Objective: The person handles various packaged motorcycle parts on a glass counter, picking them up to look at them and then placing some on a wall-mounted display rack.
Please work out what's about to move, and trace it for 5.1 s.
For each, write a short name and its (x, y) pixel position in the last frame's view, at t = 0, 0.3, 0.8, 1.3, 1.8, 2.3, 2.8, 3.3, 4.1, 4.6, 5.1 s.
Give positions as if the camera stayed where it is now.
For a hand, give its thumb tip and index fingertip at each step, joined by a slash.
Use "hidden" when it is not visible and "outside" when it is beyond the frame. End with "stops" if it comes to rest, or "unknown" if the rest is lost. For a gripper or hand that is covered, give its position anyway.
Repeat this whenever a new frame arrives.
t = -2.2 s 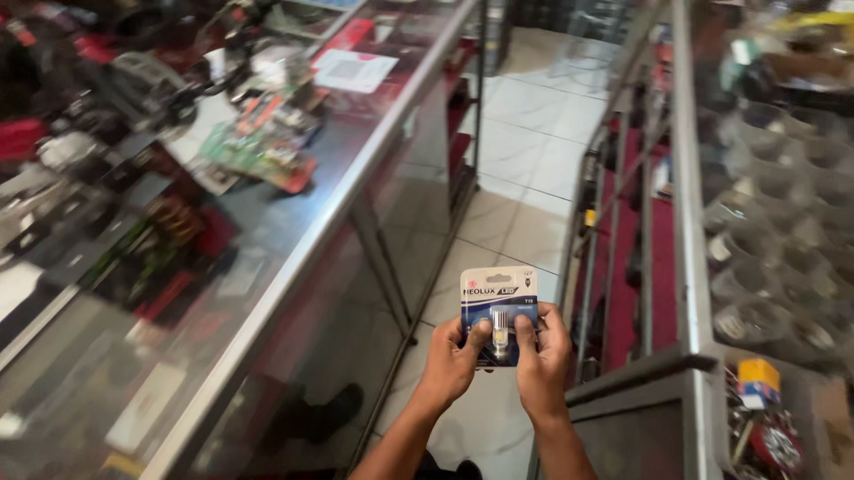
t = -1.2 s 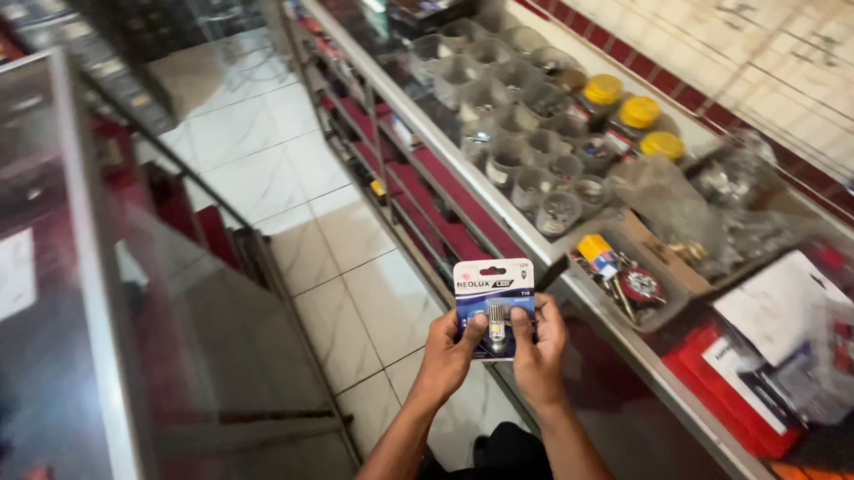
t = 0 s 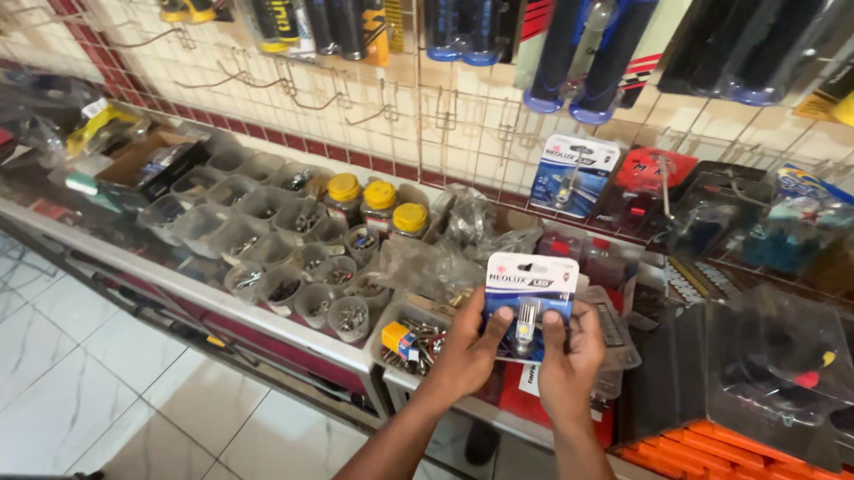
Neolux LED bulb blister pack: (528, 308) (554, 270) (560, 251) (581, 216) (586, 207) (588, 204) (579, 192) (579, 192) (579, 192) hidden hidden
left hand: (511, 308)/(515, 290) (530, 268)/(539, 250) (537, 239)/(545, 225) (550, 209)/(535, 193) (556, 207)/(538, 188) (550, 212)/(533, 183) (542, 224)/(529, 194) (513, 264)/(511, 232) (371, 386)/(349, 341) outside outside
right hand: (551, 312)/(552, 306) (575, 276)/(578, 273) (576, 253)/(579, 252) (588, 222)/(596, 224) (592, 215)/(615, 206) (591, 220)/(624, 208) (578, 235)/(619, 217) (525, 275)/(543, 242) (381, 383)/(380, 342) outside outside

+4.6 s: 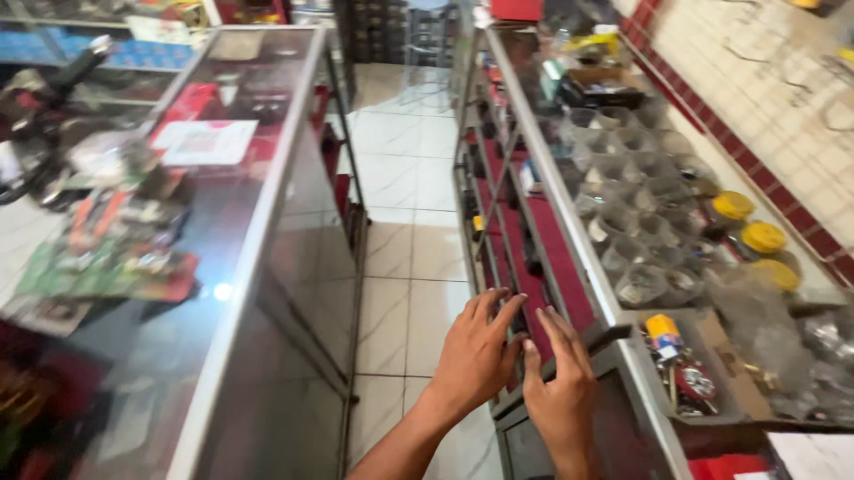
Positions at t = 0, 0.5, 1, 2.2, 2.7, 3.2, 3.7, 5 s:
black and green Luximos box: hidden outside outside outside outside outside outside (212, 428)
left hand: (518, 341)/(519, 297) (344, 411)/(324, 373) (189, 474)/(135, 446) outside outside outside outside outside/(147, 430)
right hand: (529, 343)/(543, 313) (355, 405)/(354, 367) (209, 463)/(191, 424) outside outside outside outside (214, 464)/(213, 403)

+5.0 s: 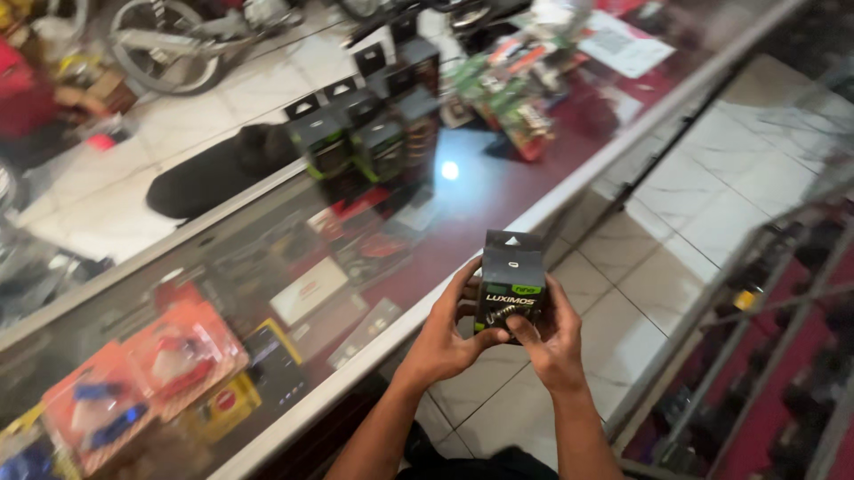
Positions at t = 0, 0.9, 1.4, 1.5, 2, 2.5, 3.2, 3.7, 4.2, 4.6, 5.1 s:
black and green Luximos box: (511, 288) outside outside outside outside outside outside outside outside outside outside
left hand: (513, 338)/(482, 254) outside/(836, 402) outside outside outside outside outside outside outside outside outside
right hand: (511, 317)/(525, 272) outside outside outside outside outside outside outside outside outside outside

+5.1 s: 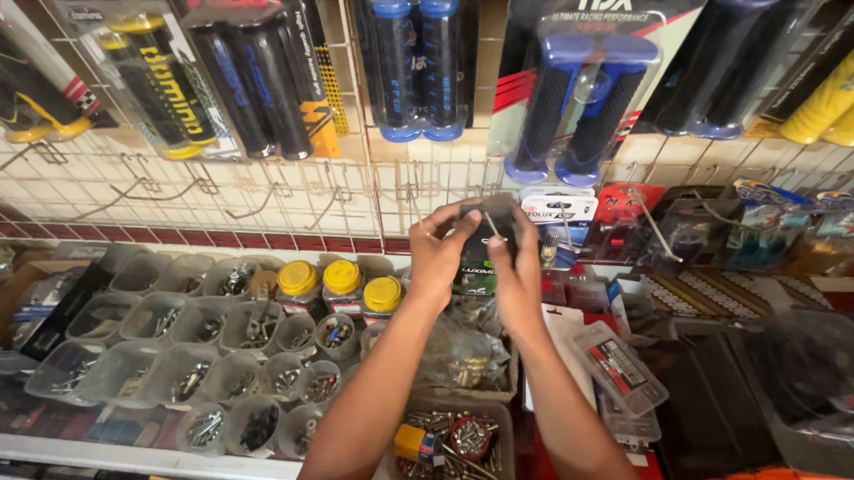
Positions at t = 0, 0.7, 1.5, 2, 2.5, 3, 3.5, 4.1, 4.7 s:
black and green Luximos box: (486, 248) (491, 225) (481, 219) (485, 220) (485, 220) (485, 220) (485, 220) hidden hidden
left hand: (476, 216)/(477, 204) (474, 195)/(456, 191) (469, 215)/(460, 198) (474, 251)/(460, 212) (460, 334)/(444, 291) (452, 413)/(423, 377) outside outside unknown
right hand: (493, 237)/(512, 205) (483, 251)/(487, 216) (477, 243)/(480, 208) (477, 261)/(483, 225) (474, 345)/(470, 304) (468, 406)/(451, 369) outside outside unknown

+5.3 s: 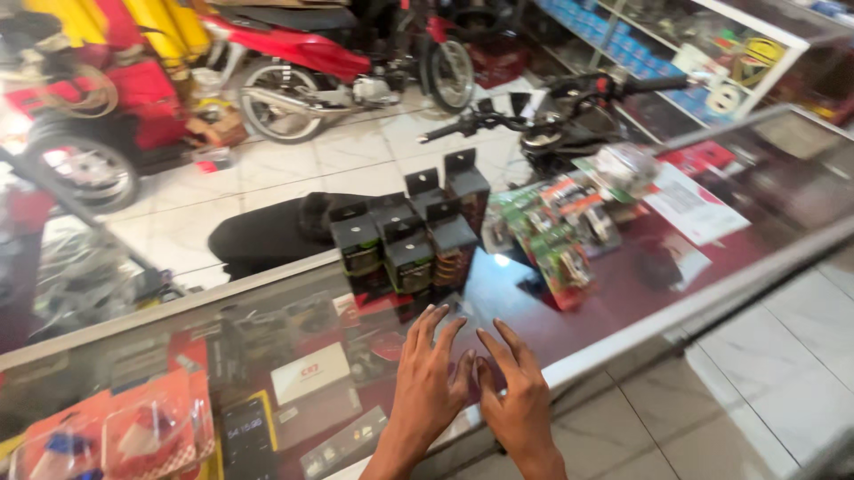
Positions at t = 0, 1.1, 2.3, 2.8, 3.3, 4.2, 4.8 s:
black and green Luximos box: (358, 244) (339, 247) (364, 377) (403, 408) (557, 467) outside outside
left hand: (469, 357)/(460, 320) (346, 268)/(315, 237) (365, 376)/(355, 350) (398, 398)/(399, 374) (541, 453)/(542, 410) outside outside
right hand: (482, 361)/(483, 329) (394, 352)/(388, 322) (379, 413)/(374, 356) (408, 446)/(414, 389) outside/(577, 450) outside outside

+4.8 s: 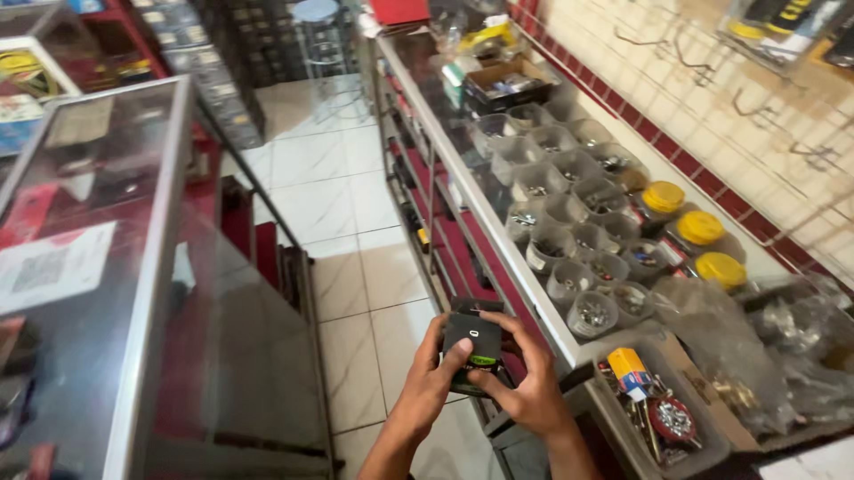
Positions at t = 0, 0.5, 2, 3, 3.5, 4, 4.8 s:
black and green Luximos box: (472, 347) (519, 344) outside outside outside outside outside
left hand: (464, 342)/(465, 319) (514, 353)/(510, 307) outside outside outside outside (803, 270)/(827, 219)
right hand: (468, 373)/(483, 315) (516, 366)/(536, 316) outside outside outside outside (815, 298)/outside

